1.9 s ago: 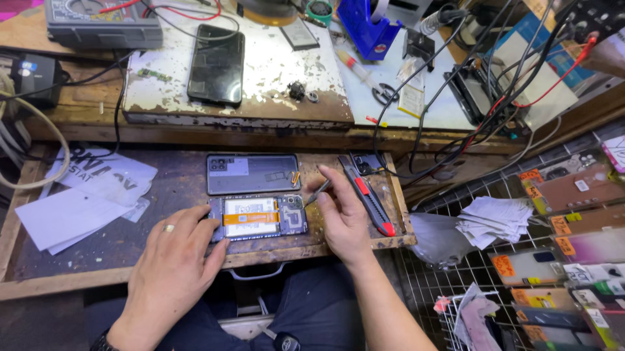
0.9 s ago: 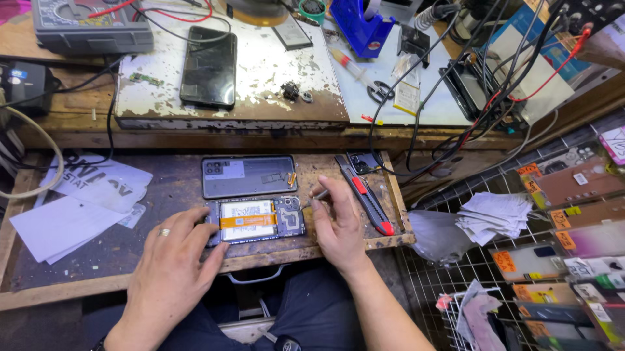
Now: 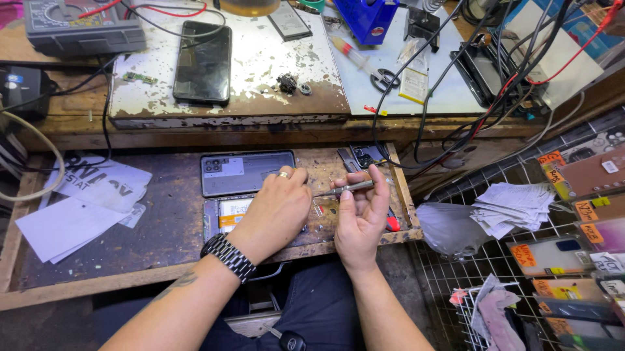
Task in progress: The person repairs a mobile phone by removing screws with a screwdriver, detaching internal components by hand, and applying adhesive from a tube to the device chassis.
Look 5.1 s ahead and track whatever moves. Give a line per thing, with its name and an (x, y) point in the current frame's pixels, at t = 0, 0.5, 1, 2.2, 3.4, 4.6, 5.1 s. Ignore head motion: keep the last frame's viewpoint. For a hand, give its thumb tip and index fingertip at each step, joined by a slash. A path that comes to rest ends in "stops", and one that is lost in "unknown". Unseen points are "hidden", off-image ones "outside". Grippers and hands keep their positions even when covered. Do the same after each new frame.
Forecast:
silver precision screwdriver: (350, 188) (355, 188) (358, 190) (365, 188) (358, 187) (332, 189) (336, 209)
left hand: (301, 204)/(300, 203) (306, 209)/(300, 206) (308, 210)/(302, 205) (316, 216)/(304, 211) (250, 165)/(243, 171) (227, 248)/(213, 223) (228, 248)/(212, 211)
right hand: (345, 194)/(371, 167) (350, 194)/(377, 166) (352, 192)/(380, 167) (365, 190)/(393, 170) (356, 188)/(383, 166) (330, 189)/(348, 164) (331, 213)/(352, 186)

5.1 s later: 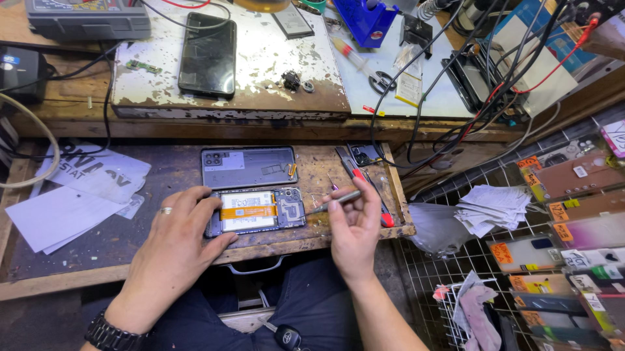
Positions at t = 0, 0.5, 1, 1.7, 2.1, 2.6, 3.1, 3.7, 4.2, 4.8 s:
silver precision screwdriver: (338, 201) (312, 246) (300, 249) (300, 245) (298, 248) (334, 242) (335, 236) (339, 238) (336, 232) (337, 241)
left hand: (232, 237)/(215, 201) (229, 238)/(225, 207) (278, 264)/(270, 212) (277, 263)/(271, 211) (277, 262)/(270, 211) (276, 260)/(268, 214) (276, 259)/(269, 213) (275, 262)/(269, 214) stops
right hand: (332, 205)/(353, 179) (307, 250)/(326, 243) (306, 268)/(311, 261) (303, 269)/(304, 261) (299, 275)/(294, 264) (335, 248)/(345, 230) (318, 216)/(305, 201) (320, 217)/(307, 207) stops

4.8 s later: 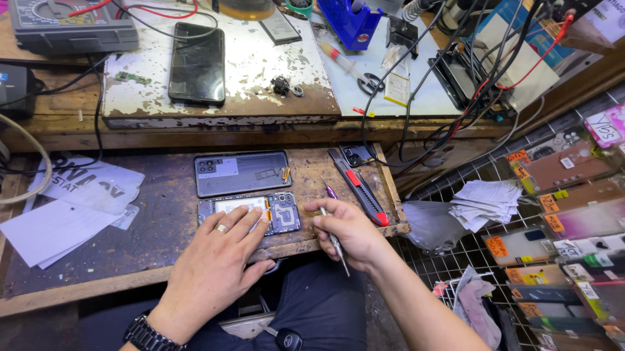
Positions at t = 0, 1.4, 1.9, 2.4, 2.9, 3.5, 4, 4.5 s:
silver precision screwdriver: (334, 240) (312, 219) (235, 181) (228, 186) (217, 183) stops
left hand: (271, 265)/(264, 215) (222, 244)/(201, 210) (219, 247)/(204, 202) unknown
right hand: (316, 218)/(306, 210) (303, 222)/(306, 198) (238, 183)/(239, 160) (230, 184)/(232, 166) (216, 185)/(208, 164) (216, 178)/(207, 156) (217, 174)/(208, 150) (220, 181)/(208, 156)

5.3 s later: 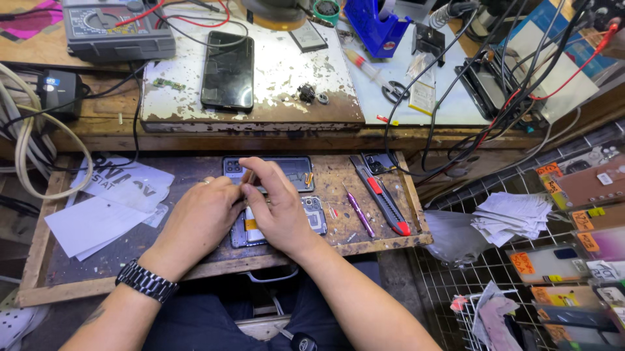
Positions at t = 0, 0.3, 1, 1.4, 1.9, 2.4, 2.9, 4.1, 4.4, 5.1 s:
silver precision screwdriver: (248, 181) (312, 163) (296, 188) (263, 195) (247, 205) (240, 205) (242, 203) (247, 200) (246, 201) (323, 194)
left hand: (245, 202)/(236, 200) (241, 204)/(234, 207) (241, 205)/(238, 193) (233, 238)/(230, 213) (238, 248)/(231, 219) (238, 247)/(231, 218) (236, 245)/(231, 217) (245, 222)/(245, 204) (244, 222)/(242, 212) (258, 196)/(248, 199)
right hand: (248, 187)/(243, 160) (308, 171)/(325, 140) (292, 197)/(309, 163) (258, 203)/(267, 171) (244, 211)/(244, 189) (241, 210)/(238, 188) (243, 207)/(233, 188) (246, 212)/(241, 188) (250, 205)/(244, 186) (313, 202)/(331, 173)

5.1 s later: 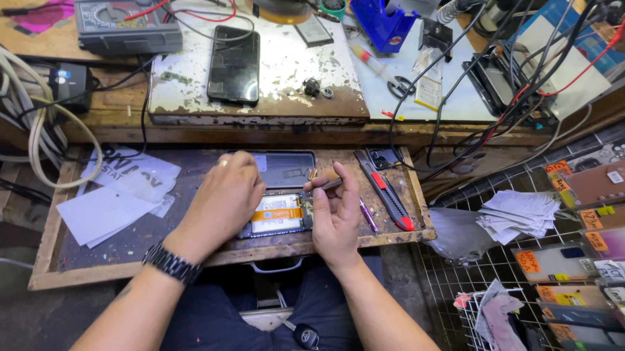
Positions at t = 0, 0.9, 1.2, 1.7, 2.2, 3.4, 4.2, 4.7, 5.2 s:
silver precision screwdriver: (326, 186) (322, 189) (323, 190) (276, 187) (251, 180) (242, 183) (236, 170) stops
left hand: (262, 188)/(252, 190) (245, 205)/(237, 209) (260, 166)/(255, 168) (238, 242)/(229, 210) (239, 241)/(234, 215) (205, 191)/(207, 172) (228, 198)/(226, 191) (235, 195)/(234, 183) (233, 194)/(226, 193)
right hand: (317, 194)/(334, 166) (314, 197)/(332, 169) (319, 197)/(336, 169) (271, 196)/(285, 166) (244, 185)/(251, 161) (236, 183)/(241, 168) (240, 174)/(231, 144) (236, 182)/(231, 152) (233, 189)/(228, 154)

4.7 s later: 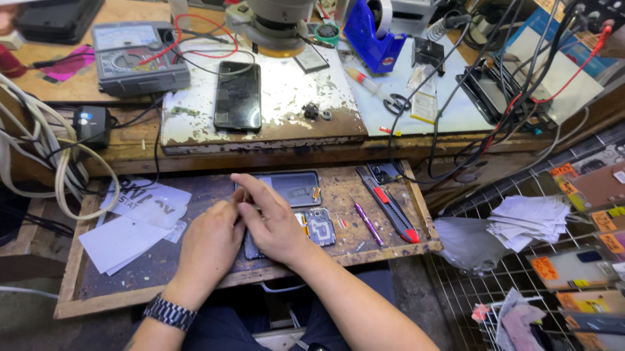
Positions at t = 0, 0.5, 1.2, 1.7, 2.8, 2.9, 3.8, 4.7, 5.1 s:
silver precision screwdriver: (241, 195) (240, 199) (342, 200) (266, 211) (247, 218) (247, 220) (236, 215) (327, 206) (264, 214)
left hand: (243, 219)/(241, 208) (241, 219)/(234, 219) (264, 202)/(259, 200) (252, 257)/(234, 222) (248, 244)/(244, 230) (242, 240)/(240, 230) (240, 233)/(232, 232) (257, 197)/(254, 196) (244, 258)/(238, 232)
right hand: (243, 208)/(237, 180) (240, 215)/(234, 183) (334, 207)/(355, 179) (260, 220)/(267, 191) (246, 222)/(238, 202) (244, 221)/(239, 201) (242, 218)/(233, 195) (321, 213)/(335, 185) (262, 224)/(268, 192)

